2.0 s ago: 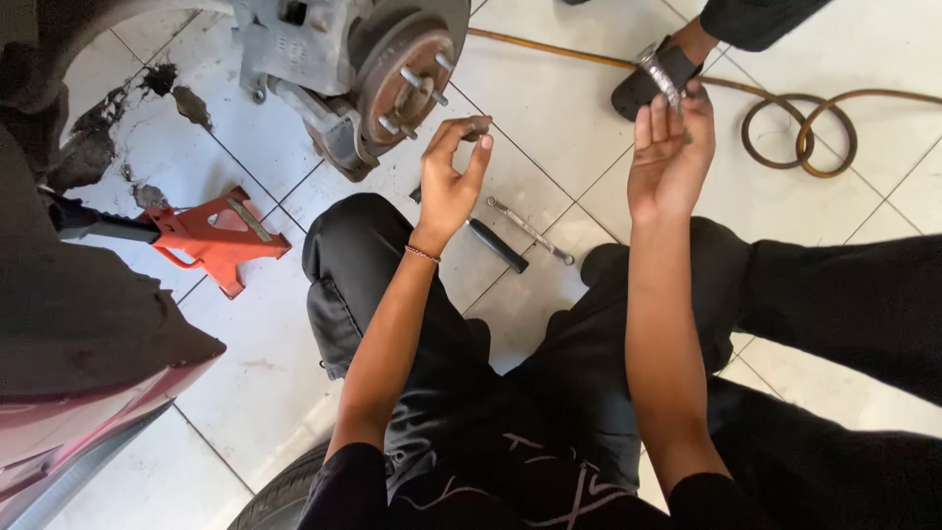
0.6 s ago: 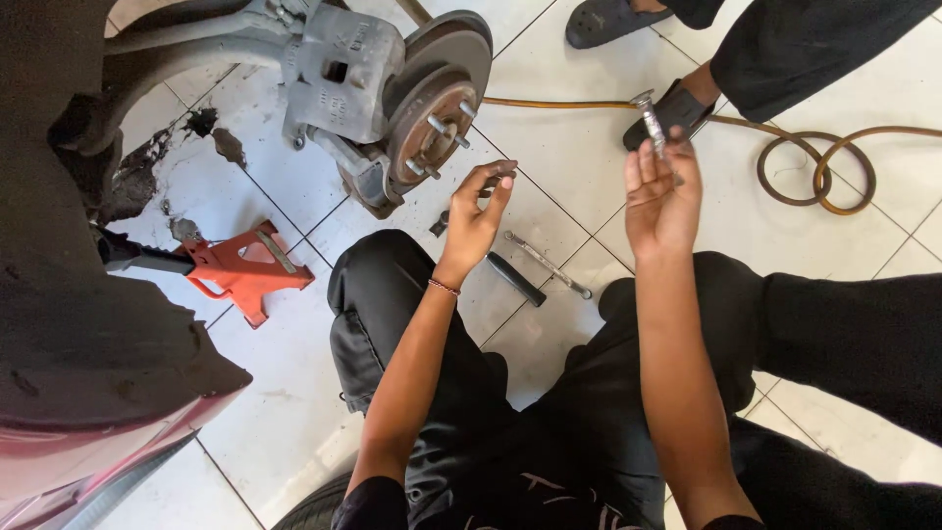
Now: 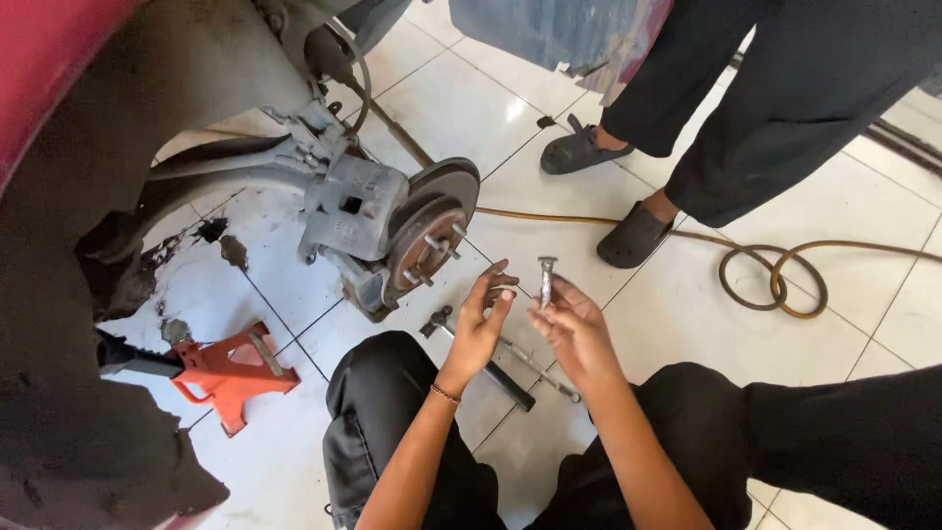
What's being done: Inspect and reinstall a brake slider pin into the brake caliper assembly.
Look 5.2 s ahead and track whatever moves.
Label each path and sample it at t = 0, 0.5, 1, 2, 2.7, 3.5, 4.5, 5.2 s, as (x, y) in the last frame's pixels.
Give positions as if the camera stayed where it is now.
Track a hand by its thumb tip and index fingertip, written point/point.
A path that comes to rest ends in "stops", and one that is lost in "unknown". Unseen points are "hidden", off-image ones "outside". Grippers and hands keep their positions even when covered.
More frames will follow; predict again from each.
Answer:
metal brake slider pin: (546, 281) (547, 270) (641, 238) (639, 245) (561, 277) (559, 275) (549, 267) (557, 271)
left hand: (510, 291)/(505, 262) (518, 298)/(522, 283) (501, 290)/(510, 286) (499, 295)/(507, 293) (513, 284)/(525, 272) (533, 292)/(538, 279) (522, 287)/(523, 277) (525, 287)/(532, 278)
right hand: (551, 309)/(548, 277) (566, 292)/(559, 275) (655, 270)/(650, 253) (646, 270)/(640, 261) (591, 269)/(592, 262) (571, 269)/(564, 267) stops

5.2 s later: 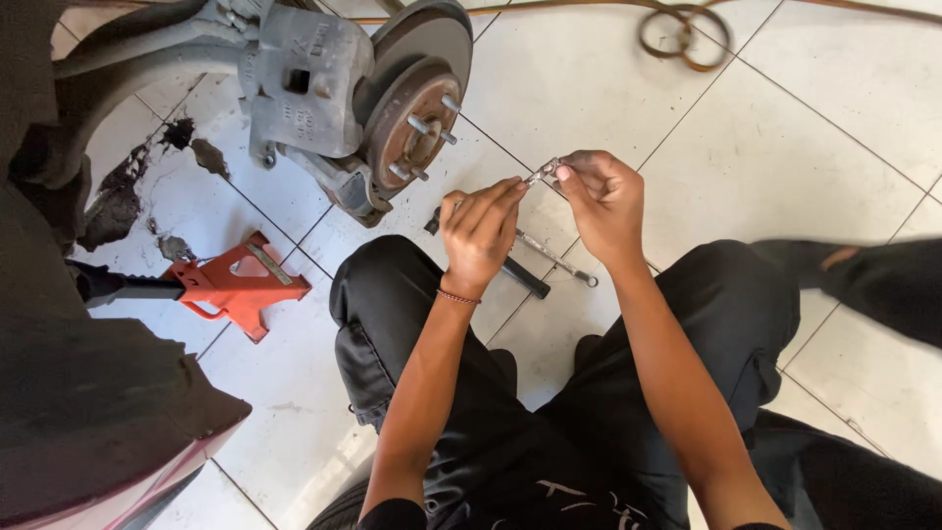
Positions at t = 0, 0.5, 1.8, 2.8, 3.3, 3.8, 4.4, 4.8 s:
metal brake slider pin: (551, 171) (538, 174) (531, 177) (514, 183) (510, 208) (506, 201) (502, 190) (506, 181)
left hand: (514, 196)/(519, 185) (529, 191)/(520, 175) (532, 191)/(522, 155) (521, 195)/(518, 175) (513, 222)/(521, 199) (505, 211)/(506, 193) (500, 198)/(500, 178) (501, 187)/(497, 171)
right hand: (562, 168)/(562, 165) (570, 162)/(569, 161) (558, 176)/(561, 161) (545, 191)/(548, 177) (525, 229)/(525, 225) (534, 209)/(535, 210) (532, 198)/(529, 194) (537, 182)/(535, 185)

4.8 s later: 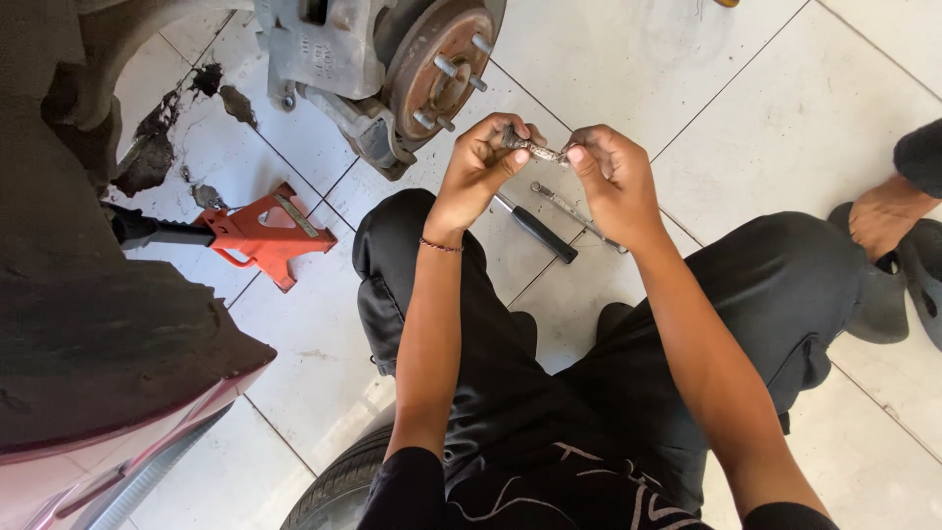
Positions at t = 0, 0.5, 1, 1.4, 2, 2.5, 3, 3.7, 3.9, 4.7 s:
metal brake slider pin: (536, 149) (528, 133) (529, 131) (544, 130) (555, 139) (535, 139) (538, 152) (550, 148) (550, 153) (568, 149)
left hand: (529, 154)/(526, 137) (511, 124)/(521, 123) (508, 124)/(513, 120) (520, 122)/(524, 119) (544, 129)/(548, 133) (512, 128)/(525, 132) (511, 132)/(523, 140) (533, 129)/(551, 135) (534, 133)/(551, 126) (571, 161)/(569, 130)
right hand: (568, 150)/(566, 154) (585, 151)/(568, 165) (594, 144)/(582, 155) (627, 122)/(611, 135) (642, 111)/(628, 122) (688, 98)/(657, 80) (566, 161)/(564, 162) (575, 149)/(585, 155) (571, 155)/(575, 158) (584, 142)/(581, 165)

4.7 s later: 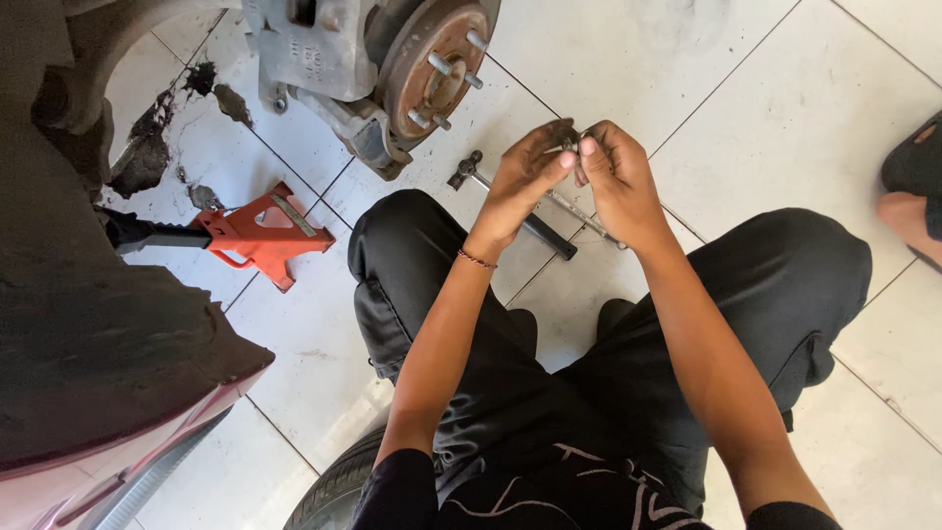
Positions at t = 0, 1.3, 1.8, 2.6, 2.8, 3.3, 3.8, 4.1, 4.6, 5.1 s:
metal brake slider pin: (568, 146) (447, 179) (495, 187) (500, 185) (501, 186) (501, 186) (505, 190) (509, 192) (517, 199) (519, 193)
left hand: (571, 158)/(570, 126) (434, 220)/(445, 144) (496, 241)/(494, 143) (506, 233)/(494, 146) (507, 231)/(495, 146) (508, 233)/(497, 145) (516, 235)/(501, 140) (523, 236)/(503, 140) (534, 234)/(515, 150) (526, 225)/(523, 160)
right hand: (584, 138)/(581, 162) (764, 101)/(745, 142) (573, 164)/(578, 149) (560, 174)/(560, 139) (557, 167)/(559, 148) (537, 198)/(554, 163) (537, 201)/(537, 185) (520, 218)/(521, 203) (528, 223)/(533, 211) (529, 209)/(538, 199)

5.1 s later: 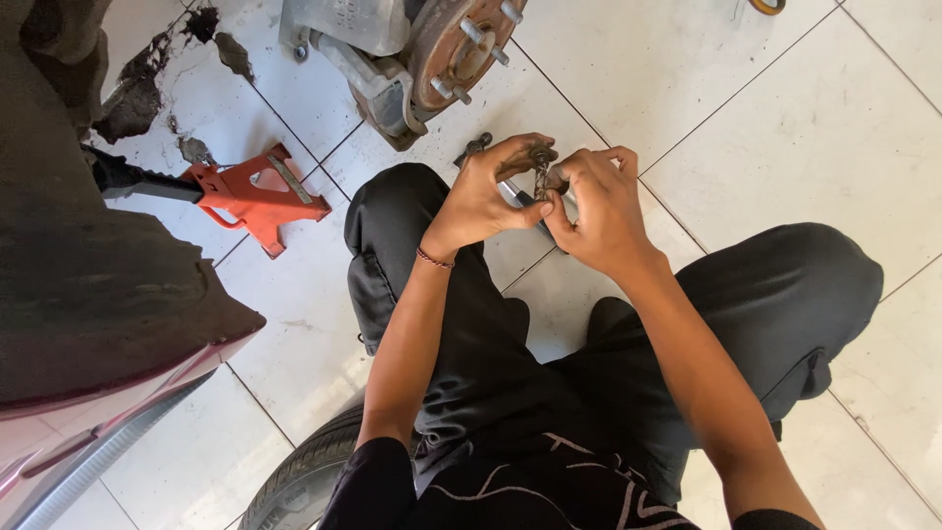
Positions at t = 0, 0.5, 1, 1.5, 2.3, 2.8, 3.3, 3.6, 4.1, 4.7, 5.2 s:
metal brake slider pin: (542, 175) (543, 181) (535, 198) (542, 199) (535, 196) (523, 188) (535, 181) (531, 176) (535, 160) stops
left hand: (545, 209)/(548, 142) (546, 213)/(550, 147) (542, 243)/(554, 175) (551, 240)/(557, 165) (539, 244)/(546, 154) (531, 235)/(533, 157) (539, 213)/(540, 142) (542, 211)/(532, 124) (559, 192)/(513, 93) (562, 209)/(513, 93) (566, 211)/(520, 97)
right hand: (550, 193)/(562, 182) (554, 188)/(564, 179) (542, 225)/(535, 213) (544, 213)/(548, 206) (537, 231)/(535, 215) (530, 212)/(530, 202) (541, 190)/(547, 184) (542, 179)/(543, 172) (564, 162)/(557, 162) (551, 179)/(549, 172) (558, 171)/(559, 171)

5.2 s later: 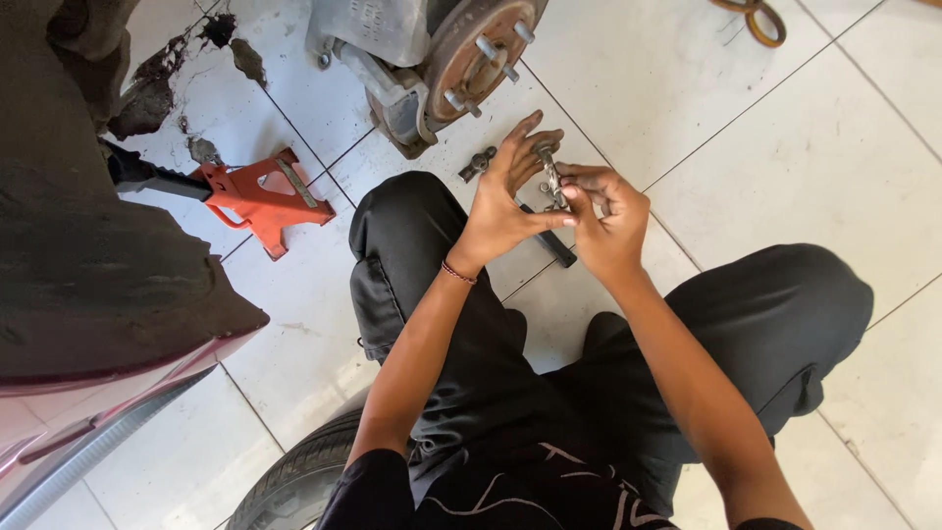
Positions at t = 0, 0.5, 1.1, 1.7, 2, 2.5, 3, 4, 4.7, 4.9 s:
metal brake slider pin: (551, 175) (554, 173) (539, 214) (508, 197) (508, 196) (506, 195) (507, 205) (531, 173) (564, 151) (564, 151)
left hand: (576, 222)/(537, 112) (573, 207)/(557, 134) (556, 248)/(542, 180) (549, 225)/(487, 160) (548, 222)/(483, 159) (546, 221)/(483, 157) (542, 227)/(488, 167) (558, 193)/(516, 134) (567, 207)/(541, 135) (556, 182)/(546, 150)
right hand: (568, 185)/(570, 184) (570, 179)/(578, 182) (763, 102)/(762, 110) (557, 193)/(564, 175) (568, 188)/(565, 171) (599, 175)/(592, 145) (560, 193)/(556, 174) (568, 179)/(560, 161) (569, 184)/(571, 163) (566, 187)/(572, 163)

